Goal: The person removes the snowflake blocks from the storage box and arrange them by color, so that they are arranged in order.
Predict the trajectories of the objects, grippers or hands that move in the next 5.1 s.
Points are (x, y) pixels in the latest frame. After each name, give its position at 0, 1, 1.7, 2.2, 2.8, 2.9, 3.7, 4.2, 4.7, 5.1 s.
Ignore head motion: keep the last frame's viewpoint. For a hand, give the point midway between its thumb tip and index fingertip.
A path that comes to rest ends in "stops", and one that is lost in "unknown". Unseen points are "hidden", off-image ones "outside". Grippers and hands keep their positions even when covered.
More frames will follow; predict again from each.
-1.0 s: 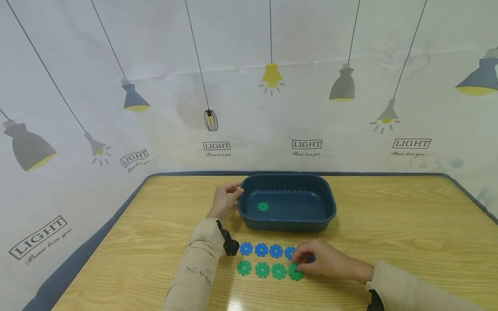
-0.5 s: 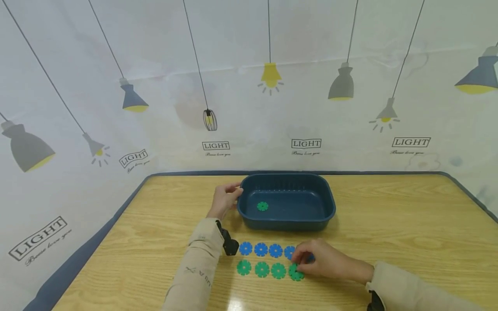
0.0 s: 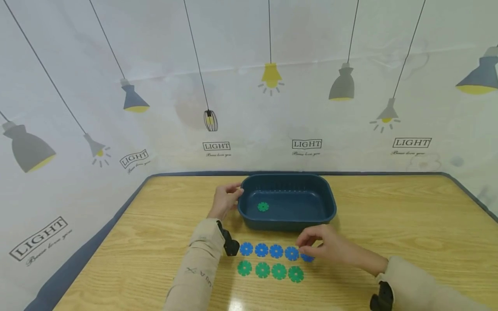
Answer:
green snowflake block: (263, 206) (263, 206) (263, 206) (263, 206) (262, 207) (262, 207) (263, 208) (266, 203) (267, 203) (278, 214)
right hand: (296, 243) (261, 188) (260, 193) (261, 196) (262, 203) (263, 204) (265, 204) (264, 198) (266, 197) (277, 208)

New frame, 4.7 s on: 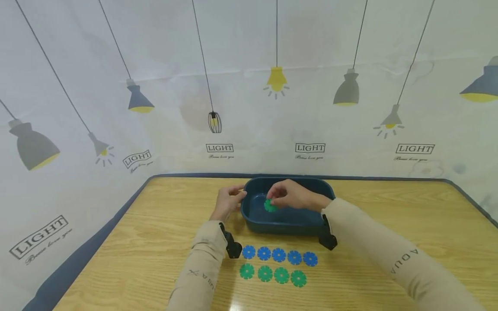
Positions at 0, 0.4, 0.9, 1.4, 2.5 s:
green snowflake block: (271, 206) (282, 217) (310, 250) (323, 270) (318, 278)
right hand: (269, 199) (281, 211) (307, 240) (316, 260) (312, 268)

